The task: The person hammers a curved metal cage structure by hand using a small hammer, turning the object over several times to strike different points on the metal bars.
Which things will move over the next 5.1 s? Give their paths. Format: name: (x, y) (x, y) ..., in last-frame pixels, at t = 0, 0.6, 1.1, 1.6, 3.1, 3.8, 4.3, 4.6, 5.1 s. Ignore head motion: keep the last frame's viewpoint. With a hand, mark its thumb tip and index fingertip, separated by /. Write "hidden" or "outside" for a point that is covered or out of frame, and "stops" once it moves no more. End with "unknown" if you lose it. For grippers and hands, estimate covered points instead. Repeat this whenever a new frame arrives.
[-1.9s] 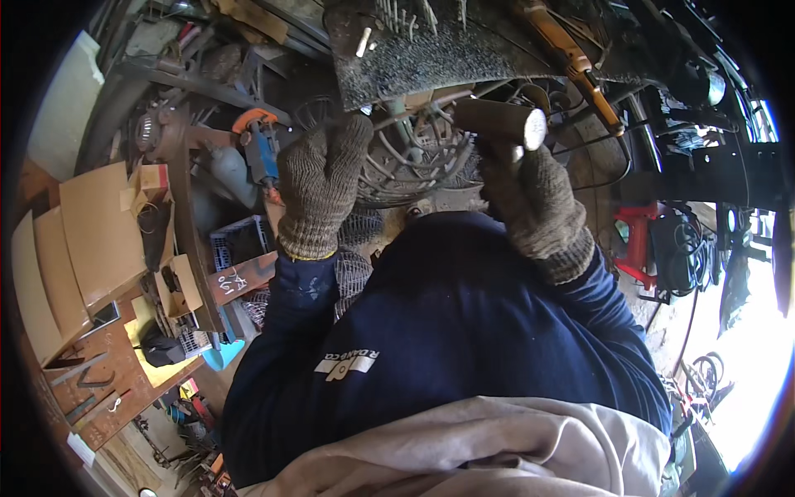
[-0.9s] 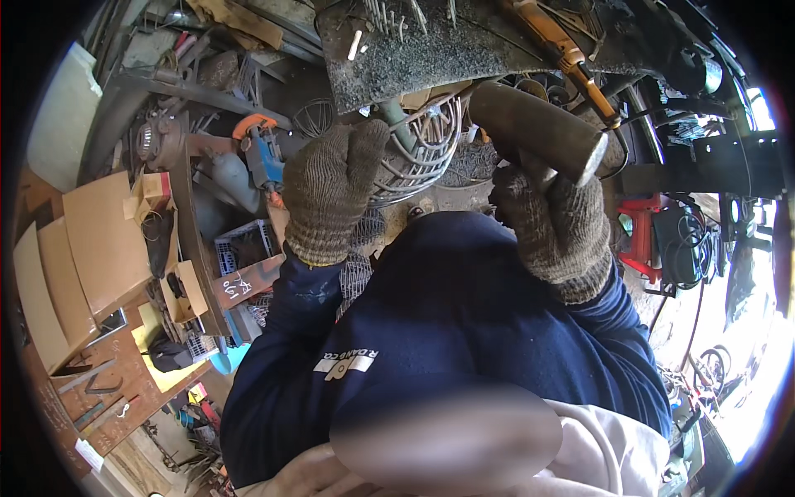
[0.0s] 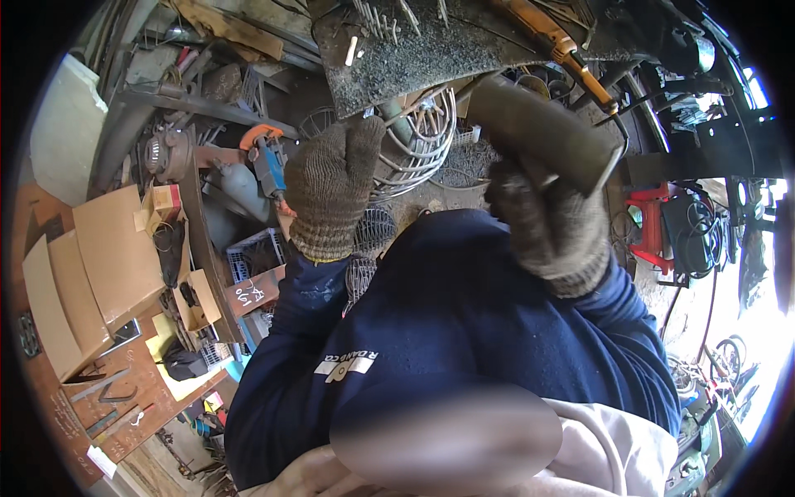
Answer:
small hammer with cylindrical steel head: (544, 134) (545, 93) (552, 87) (500, 117) (540, 95) (523, 119) (588, 154) (541, 92) (495, 67)
curved metal bar cage: (409, 137) (426, 151) (441, 147) (430, 140) (419, 126) (432, 131) (439, 121) (431, 126) (448, 145)
left hand: (369, 131)/(360, 123) (363, 138)/(350, 125) (385, 132)/(374, 132) (383, 134)/(364, 134) (360, 125)/(344, 131) (388, 116)/(366, 111) (400, 119)/(389, 102) (374, 124)/(385, 98) (421, 101)/(411, 77)
right hand: (470, 162)/(466, 130) (526, 123)/(522, 120) (532, 121)/(530, 100) (496, 155)/(505, 124) (514, 133)/(510, 111) (515, 153)/(509, 129) (497, 164)/(502, 130) (505, 127)/(511, 93) (485, 102)/(482, 86)

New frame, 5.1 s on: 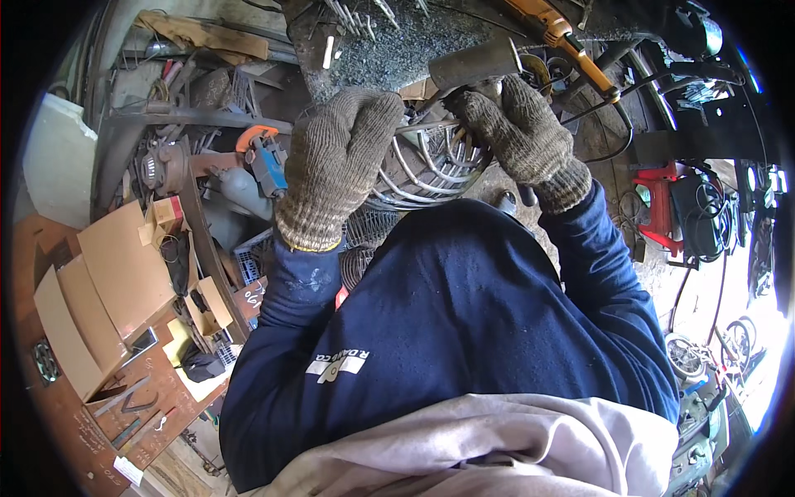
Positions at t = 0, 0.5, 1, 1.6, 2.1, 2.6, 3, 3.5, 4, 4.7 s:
small hammer with cylindrical steel head: (476, 66) (484, 52) (536, 110) (504, 132) (485, 127) (562, 97) (536, 62) (482, 132) (567, 100) (530, 85)
curved metal bar cage: (427, 162) (438, 159) (441, 152) (433, 129) (430, 136) (419, 135) (425, 154) (429, 144) (421, 150) (433, 163)
left hand: (392, 118)/(379, 92) (404, 156)/(384, 124) (409, 148)/(384, 143) (397, 130)/(379, 130) (392, 126)/(379, 129) (367, 137)/(361, 130) (342, 143)/(340, 134) (390, 151)/(374, 140) (374, 148)/(359, 143) (369, 150)/(369, 128)
right hand: (466, 109)/(463, 88) (477, 87)/(469, 82) (500, 128)/(503, 97) (496, 155)/(491, 123) (486, 149)/(477, 112) (521, 115)/(514, 69) (519, 106)/(508, 75) (492, 159)/(486, 128) (533, 122)/(528, 91) (518, 121)/(506, 102)

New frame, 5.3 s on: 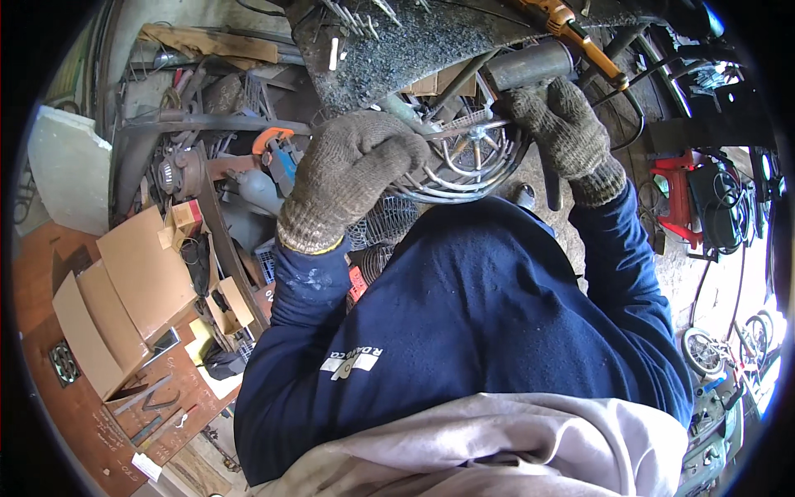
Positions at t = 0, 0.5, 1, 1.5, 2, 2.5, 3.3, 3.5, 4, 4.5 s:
small hammer with cylindrical steel head: (529, 67) (525, 67) (531, 67) (539, 60) (523, 60) (576, 62) (599, 152) (541, 114) (557, 93) (537, 97)
curved metal bar cage: (457, 157) (455, 161) (461, 165) (465, 167) (462, 162) (450, 148) (447, 128) (440, 123) (431, 125) (421, 119)
left hand: (417, 154)/(418, 146) (406, 156)/(404, 151) (426, 181)/(413, 136) (433, 170)/(422, 134) (423, 163)/(409, 131) (388, 150)/(388, 150) (403, 127)/(393, 126) (391, 121)/(381, 127) (391, 124)/(380, 124) (359, 134)/(354, 124)
right hand: (512, 108)/(499, 95) (511, 107)/(501, 91) (517, 103)/(507, 90) (531, 83)/(512, 77) (506, 99)/(497, 83) (536, 76)/(524, 52) (512, 150)/(515, 109) (519, 135)/(512, 97) (533, 117)/(528, 79) (516, 123)/(511, 91)

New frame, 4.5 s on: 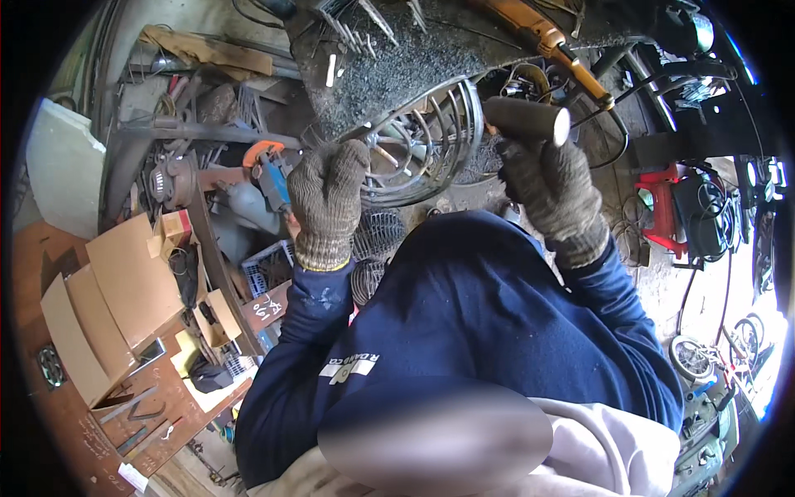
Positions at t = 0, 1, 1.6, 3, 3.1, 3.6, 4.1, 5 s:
small hammer with cylindrical steel head: (527, 122) (538, 92) (511, 77) (504, 116) (507, 113) (538, 95) (514, 147) (518, 160)
curved metal bar cage: (416, 142) (428, 150) (422, 162) (465, 187) (468, 185) (460, 169) (452, 146) (443, 141)
left hand: (356, 155)/(352, 144) (352, 154)/(354, 144) (364, 130)/(382, 114) (447, 188)/(432, 176) (444, 191)/(433, 174) (451, 206)/(423, 189) (447, 184)/(422, 174) (438, 171)/(410, 168)
right hand: (507, 147)/(502, 116) (521, 114)/(516, 93) (498, 97)/(493, 86) (490, 163)/(482, 124) (491, 164)/(484, 124) (514, 120)/(511, 94) (507, 168)/(495, 132) (506, 178)/(499, 143)

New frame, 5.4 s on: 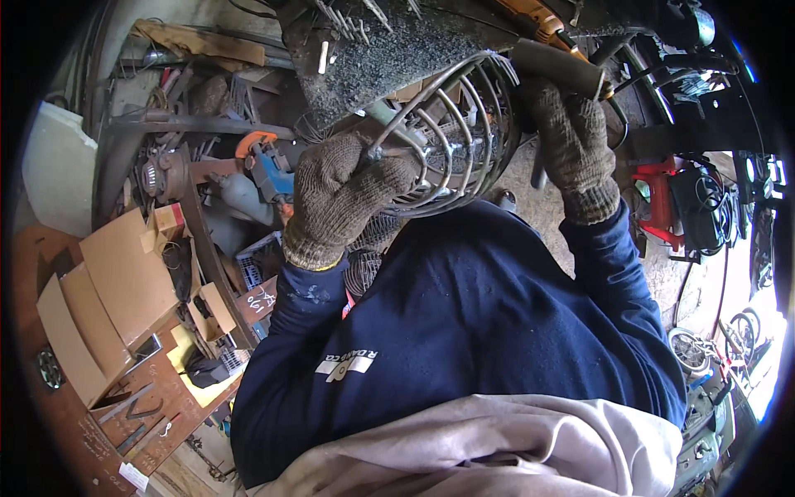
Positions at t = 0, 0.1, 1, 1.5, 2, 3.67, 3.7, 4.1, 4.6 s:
small hammer with cylindrical steel head: (558, 70) (557, 58) (513, 59) (542, 69) (534, 82) (536, 90) (540, 93) (558, 90) (550, 93)
curved metal bar cage: (445, 137) (441, 129) (429, 145) (444, 160) (462, 186) (410, 115) (411, 112) (424, 111) (432, 112)
left hand: (411, 170)/(397, 149) (405, 171)/(393, 150) (400, 166)/(392, 147) (417, 202)/(396, 188) (427, 216)/(413, 192) (321, 123)/(335, 112) (314, 120)/(334, 108) (313, 116)/(341, 104) (333, 102)/(360, 98)
right hand: (534, 85)/(525, 55) (535, 80)/(527, 49) (507, 87)/(498, 59) (516, 92)/(512, 54) (510, 126)/(504, 77) (528, 120)/(521, 115) (534, 119)/(527, 117) (530, 124)/(535, 111) (531, 115)/(534, 101)

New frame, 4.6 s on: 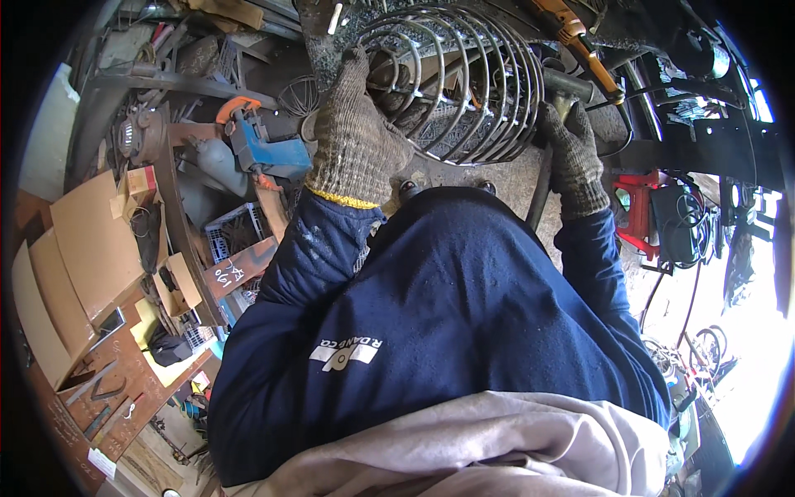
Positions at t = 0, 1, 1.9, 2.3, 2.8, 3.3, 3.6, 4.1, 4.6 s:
small hammer with cylindrical steel head: (565, 88) (577, 83) (567, 96) (544, 99) (513, 134) (488, 116) (537, 129) (522, 116) (530, 96)
curved metal bar cage: (450, 84) (473, 75) (464, 70) (452, 83) (436, 80) (439, 80) (440, 88) (431, 84) (440, 92)
left hand: (352, 55)/(380, 57) (400, 93)/(412, 79) (418, 103)/(420, 94) (435, 129)/(425, 101) (434, 139)/(424, 112) (434, 140)/(422, 113) (429, 135)/(417, 118) (434, 134)/(413, 118) (431, 144)/(419, 119)
right hand: (545, 106)/(546, 94) (564, 103)/(557, 82) (522, 118)/(553, 87) (540, 120)/(531, 85) (490, 160)/(490, 105) (492, 144)/(502, 101) (500, 153)/(504, 92) (496, 151)/(500, 97) (528, 111)/(520, 76)

